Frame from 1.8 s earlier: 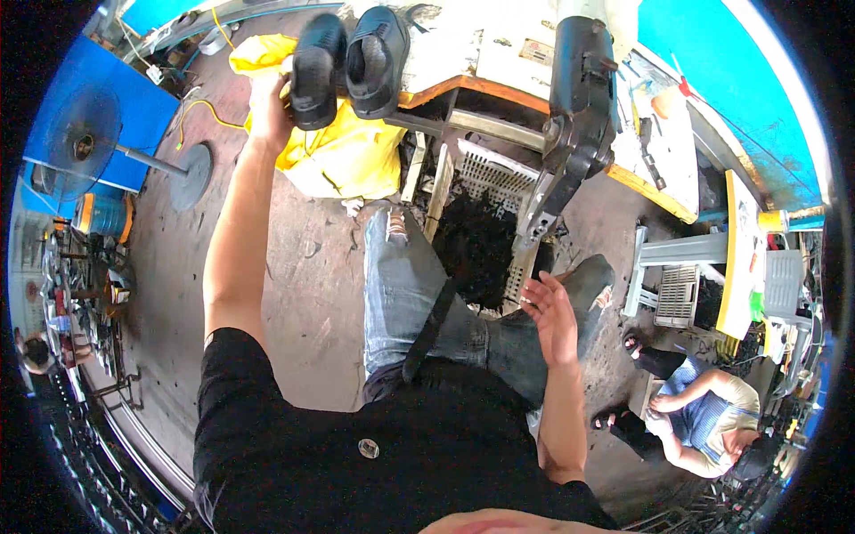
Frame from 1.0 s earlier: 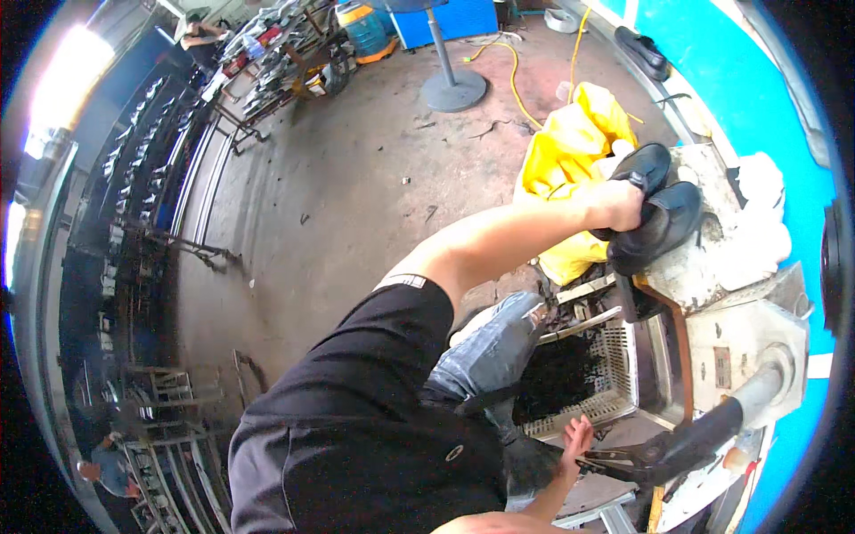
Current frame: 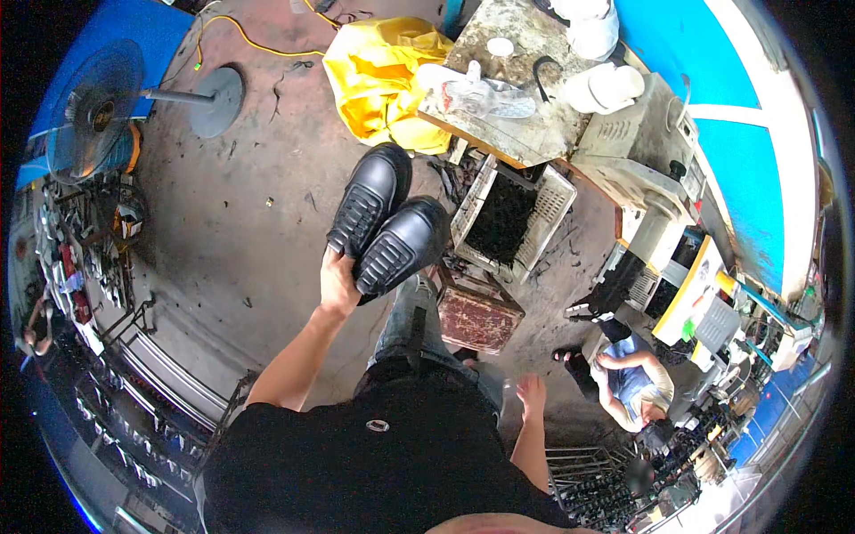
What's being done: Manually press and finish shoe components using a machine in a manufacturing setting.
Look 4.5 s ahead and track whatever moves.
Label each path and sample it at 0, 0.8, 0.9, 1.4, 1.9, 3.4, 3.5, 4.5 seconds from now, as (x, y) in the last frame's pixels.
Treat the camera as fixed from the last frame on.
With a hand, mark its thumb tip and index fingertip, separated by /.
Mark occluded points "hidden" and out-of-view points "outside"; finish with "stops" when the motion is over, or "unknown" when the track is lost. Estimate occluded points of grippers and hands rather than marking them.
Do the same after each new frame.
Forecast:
pair of black shoes: (387, 224) (196, 386) (184, 396) (169, 466) (173, 490) (165, 490) stops
left hand: (365, 267)/(361, 246) (195, 405)/(192, 399) (183, 412)/(181, 406) (182, 482)/(177, 477) (181, 503)/(177, 499) (129, 443)/(125, 446) (129, 445)/(126, 447) (153, 457)/(153, 455)
right hand: (533, 375)/(528, 374) (385, 365)/(386, 360) (353, 365)/(353, 358) (227, 329)/(233, 326) (175, 326)/(182, 319) (108, 425)/(111, 433) (107, 424)/(110, 432) (82, 376)/(82, 376)

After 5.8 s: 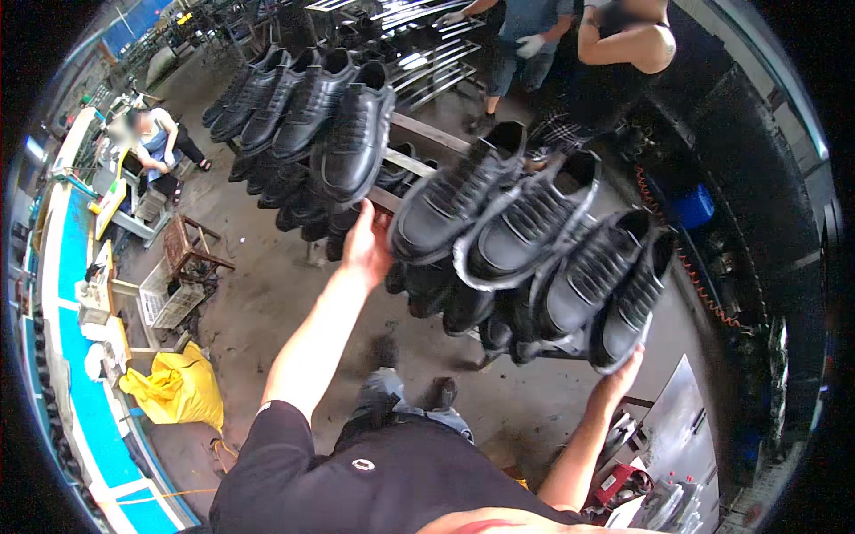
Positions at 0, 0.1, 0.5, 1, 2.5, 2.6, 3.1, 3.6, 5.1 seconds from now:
metal shoe rack on wheels: (414, 227) (405, 209) (367, 185) (361, 171) (314, 162) (308, 167) (335, 154) (327, 118) (232, 213)
left hand: (366, 201)/(393, 196) (331, 179)/(356, 176) (294, 145)/(314, 151) (284, 140)/(299, 142) (221, 176)/(248, 157) (212, 180)/(240, 157) (248, 292)/(263, 280) (295, 443)/(296, 442) (194, 368)/(184, 363)
right hand: (640, 354)/(635, 340) (616, 318)/(609, 303) (550, 256)/(546, 243) (529, 252)/(538, 243) (541, 223)/(544, 212) (536, 227)/(544, 216) (529, 213)/(535, 196) (509, 218)/(517, 214) (202, 294)/(201, 289)

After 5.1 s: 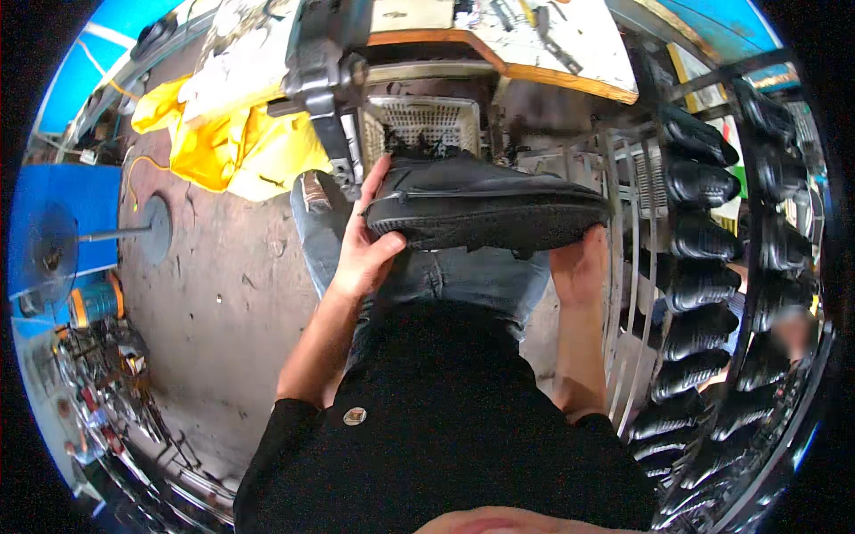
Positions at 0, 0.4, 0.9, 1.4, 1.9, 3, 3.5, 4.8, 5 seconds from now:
black leather shoe: (481, 203) (434, 192) (385, 192) (395, 180) (381, 187) (417, 181) (422, 186) (373, 168) (367, 174)
left hand: (407, 240)/(387, 161) (411, 240)/(363, 153) (379, 242)/(371, 165) (391, 220)/(391, 149) (388, 226)/(373, 159) (407, 220)/(370, 115) (399, 226)/(364, 117) (280, 220)/(272, 176) (276, 224)/(266, 185)
right hand: (595, 231)/(584, 203) (522, 226)/(543, 190) (408, 223)/(413, 209) (412, 198)/(420, 188) (404, 208)/(409, 197) (465, 247)/(477, 199) (474, 249)/(487, 203) (448, 189)/(463, 129) (421, 192)/(433, 134)

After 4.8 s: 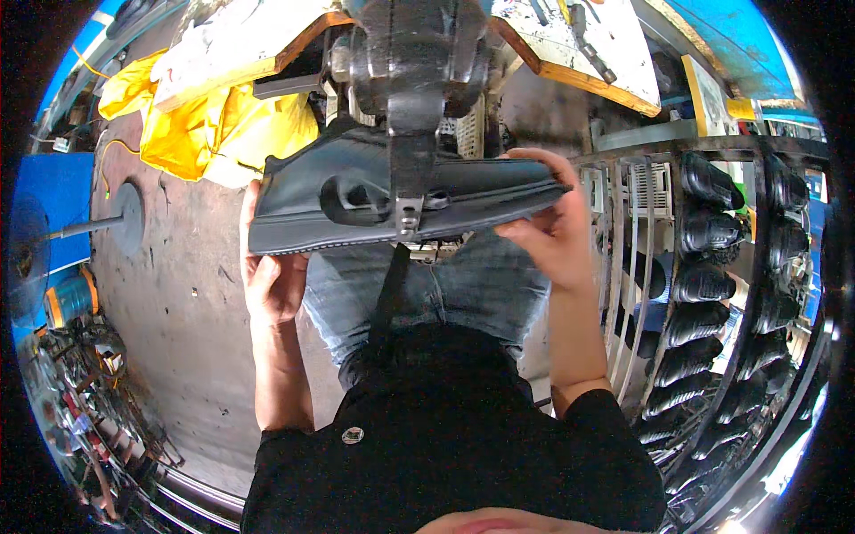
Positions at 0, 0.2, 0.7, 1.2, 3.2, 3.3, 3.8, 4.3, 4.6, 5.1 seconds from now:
black leather shoe: (394, 194) (385, 198) (382, 208) (409, 221) (475, 208) (480, 206) (510, 198) (519, 182) (479, 189) (366, 206)
left hand: (271, 262)/(256, 187) (266, 260)/(251, 196) (369, 265)/(322, 166) (403, 262)/(358, 176) (440, 260)/(426, 172) (436, 261)/(423, 174) (429, 261)/(407, 177) (356, 252)/(337, 192) (306, 243)/(296, 202) (329, 284)/(215, 206)
right hand: (492, 232)/(518, 150) (459, 235)/(479, 155) (414, 251)/(427, 172) (423, 259)/(428, 178) (519, 250)/(539, 185) (526, 246)/(550, 183) (566, 244)/(602, 174) (598, 257)/(653, 149) (550, 269)/(600, 145) (427, 279)/(444, 160)

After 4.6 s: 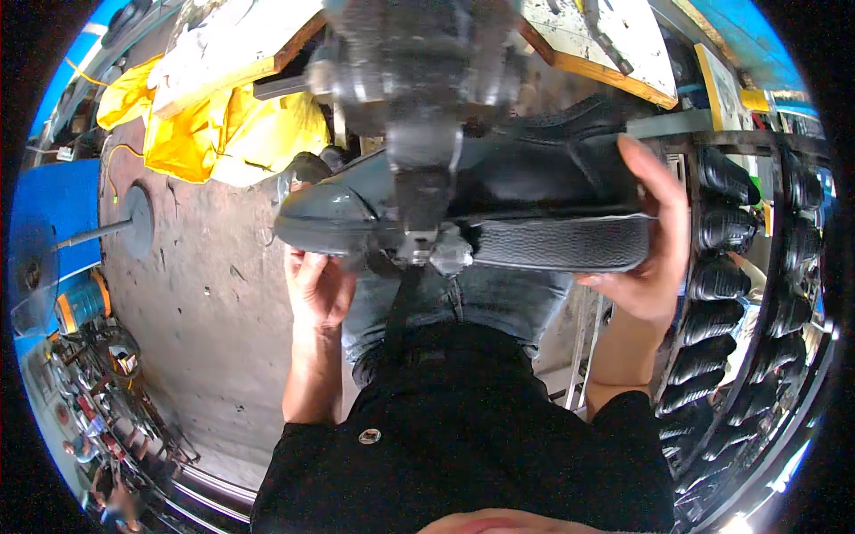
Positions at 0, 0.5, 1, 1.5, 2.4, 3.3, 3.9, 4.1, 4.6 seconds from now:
black leather shoe: (494, 194) (373, 216) (429, 211) (466, 208) (499, 218) hidden hidden hidden hidden
black leather shoe: hidden hidden hidden hidden hidden hidden hidden (792, 400) (514, 219)
left hand: (314, 249)/(303, 206) (338, 299)/(213, 224) (426, 285)/(370, 182) (421, 289)/(361, 199) (440, 282)/(412, 222) (491, 278)/(507, 252) (500, 291)/(516, 262) (506, 297)/(522, 263) (435, 278)/(391, 175)
right hand: (569, 279)/(625, 149) (440, 290)/(456, 164) (443, 294)/(469, 156) (548, 252)/(554, 192) (704, 193)/(654, 102) unknown

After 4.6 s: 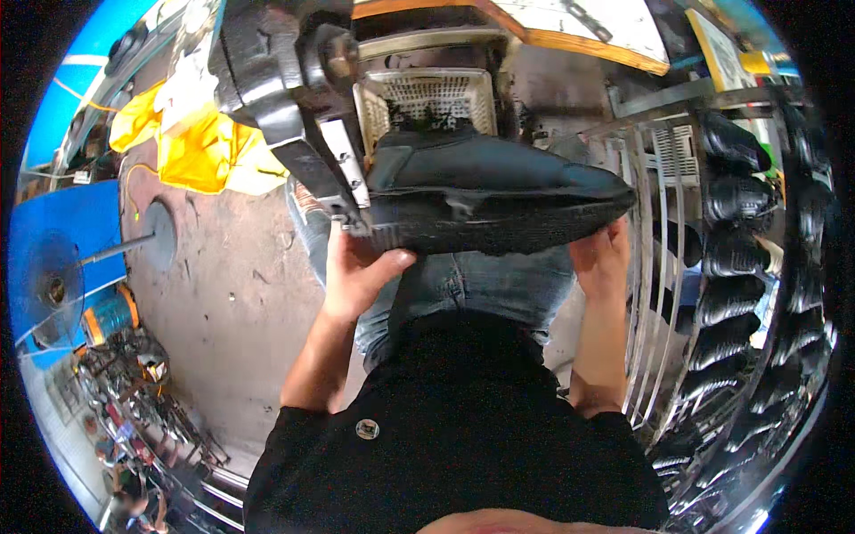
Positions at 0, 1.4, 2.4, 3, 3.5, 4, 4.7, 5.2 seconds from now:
black leather shoe: (488, 194) (342, 197) (418, 200) (472, 172) (451, 178) (342, 209) (392, 186) (444, 198)
left hand: (413, 259)/(363, 167) (254, 267)/(186, 226) (393, 264)/(364, 186) (368, 252)/(314, 171) (314, 250)/(311, 213) (314, 279)/(203, 224) (386, 272)/(340, 193) (420, 261)/(390, 210)
right hand: (601, 226)/(603, 189) (433, 235)/(451, 143) (443, 246)/(456, 154) (542, 208)/(560, 119) (536, 254)/(573, 111) (419, 259)/(404, 142) (412, 274)/(437, 118) (524, 248)/(530, 178)

